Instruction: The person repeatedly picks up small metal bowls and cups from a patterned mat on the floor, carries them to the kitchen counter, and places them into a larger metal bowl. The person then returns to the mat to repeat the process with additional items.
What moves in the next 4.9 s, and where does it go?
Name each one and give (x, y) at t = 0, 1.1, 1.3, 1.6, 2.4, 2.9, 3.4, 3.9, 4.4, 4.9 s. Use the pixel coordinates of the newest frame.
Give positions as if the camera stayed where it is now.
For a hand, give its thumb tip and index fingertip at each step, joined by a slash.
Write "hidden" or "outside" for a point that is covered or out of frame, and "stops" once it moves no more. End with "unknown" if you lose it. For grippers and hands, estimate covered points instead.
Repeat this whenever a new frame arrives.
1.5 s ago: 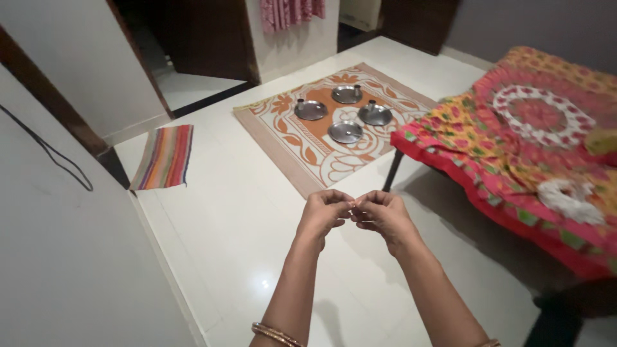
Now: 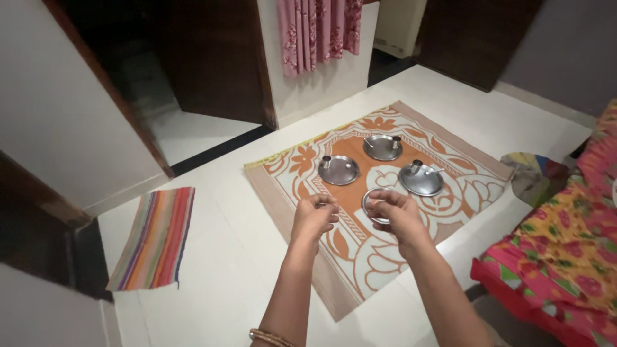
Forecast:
small steel cup: (326, 162) (326, 162) (326, 162) (326, 162) (326, 162) (326, 162) (326, 162) (327, 162) (328, 162) (333, 146)
left hand: (334, 207)/(335, 203) (317, 99)/(319, 99) (316, 87)/(318, 88) (315, 79)/(317, 78) (331, 80)/(332, 81) (323, 119)/(325, 119) (322, 160)/(322, 159) (325, 162)/(324, 160) (324, 161)/(324, 160) (327, 142)/(329, 141)
right hand: (373, 203)/(371, 197) (334, 96)/(334, 95) (331, 83)/(330, 83) (329, 76)/(329, 76) (337, 84)/(338, 88) (339, 115)/(340, 119) (332, 158)/(334, 159) (329, 162)/(334, 162) (331, 163)/(335, 161) (338, 146)/(338, 148)

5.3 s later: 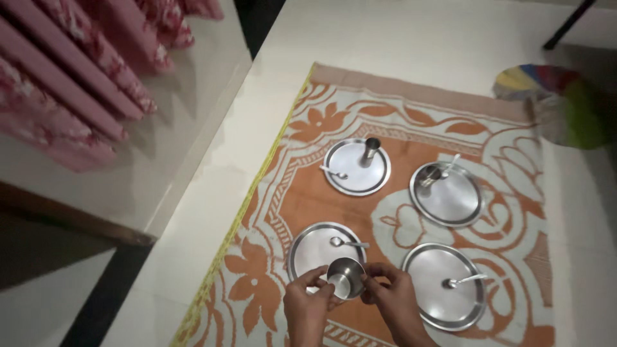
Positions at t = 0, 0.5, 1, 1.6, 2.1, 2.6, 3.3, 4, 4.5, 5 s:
small steel cup: (345, 279) outside hidden hidden hidden hidden hidden hidden hidden hidden
left hand: (331, 285)/(326, 267) outside/(423, 324) outside unknown
right hand: (363, 278)/(362, 274) outside/(490, 346) outside unknown

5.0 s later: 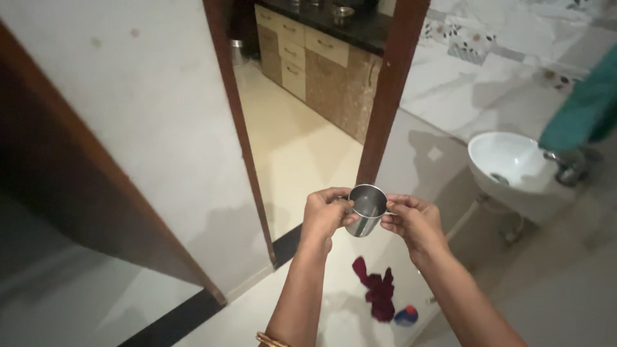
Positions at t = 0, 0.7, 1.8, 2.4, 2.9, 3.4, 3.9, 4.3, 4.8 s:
small steel cup: (365, 209) (346, 115) (330, 48) (316, 28) (318, 12) (318, 5) outside outside (337, 13)
left hand: (348, 204)/(354, 196) (333, 107)/(336, 104) (322, 42)/(323, 40) (310, 20)/(311, 21) (312, 9)/(312, 8) (313, 2)/(314, 2) outside outside (333, 14)/(334, 14)
right hand: (391, 204)/(387, 199) (363, 110)/(359, 109) (341, 45)/(339, 46) (326, 26)/(326, 27) (326, 10)/(325, 11) (325, 1)/(324, 2) outside outside (342, 9)/(342, 10)

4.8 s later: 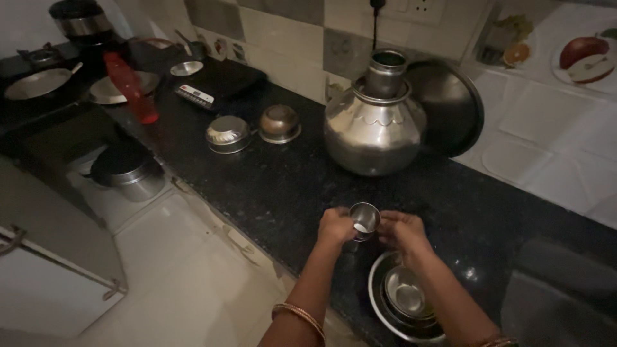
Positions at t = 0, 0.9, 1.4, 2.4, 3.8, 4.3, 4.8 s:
left hand: (351, 224)/(350, 214) (393, 255)/(392, 248) outside unknown
right hand: (383, 221)/(379, 215) (421, 278)/(418, 272) outside unknown

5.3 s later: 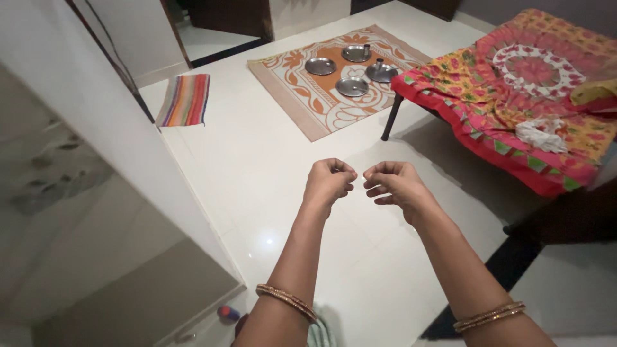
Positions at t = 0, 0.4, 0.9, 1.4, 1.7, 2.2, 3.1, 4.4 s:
left hand: (353, 175)/(351, 176) (349, 106)/(346, 107) (342, 66)/(341, 67) (340, 33)/(339, 35) (336, 16)/(336, 19) outside/(339, 2) outside outside
right hand: (369, 175)/(368, 178) (364, 106)/(365, 108) (354, 66)/(353, 69) (353, 32)/(353, 33) (348, 16)/(348, 16) (348, 0)/(348, 1) outside outside

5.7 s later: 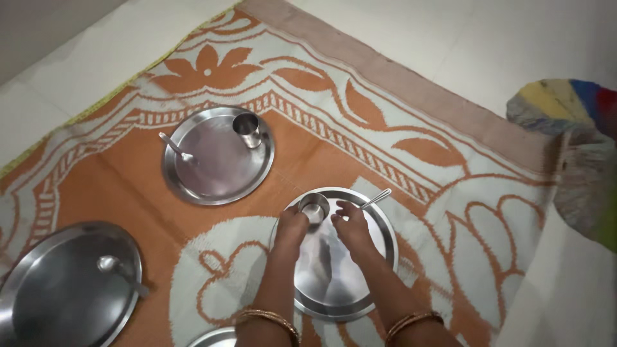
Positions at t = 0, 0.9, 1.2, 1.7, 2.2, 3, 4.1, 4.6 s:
small steel cup: (313, 209) (298, 217) (246, 222) hidden hidden hidden hidden hidden
left hand: (302, 222)/(306, 210) (279, 222)/(276, 220) (203, 231)/(195, 221) unknown
right hand: (333, 216)/(337, 205) (325, 211)/(325, 209) (292, 200)/(291, 199) unknown

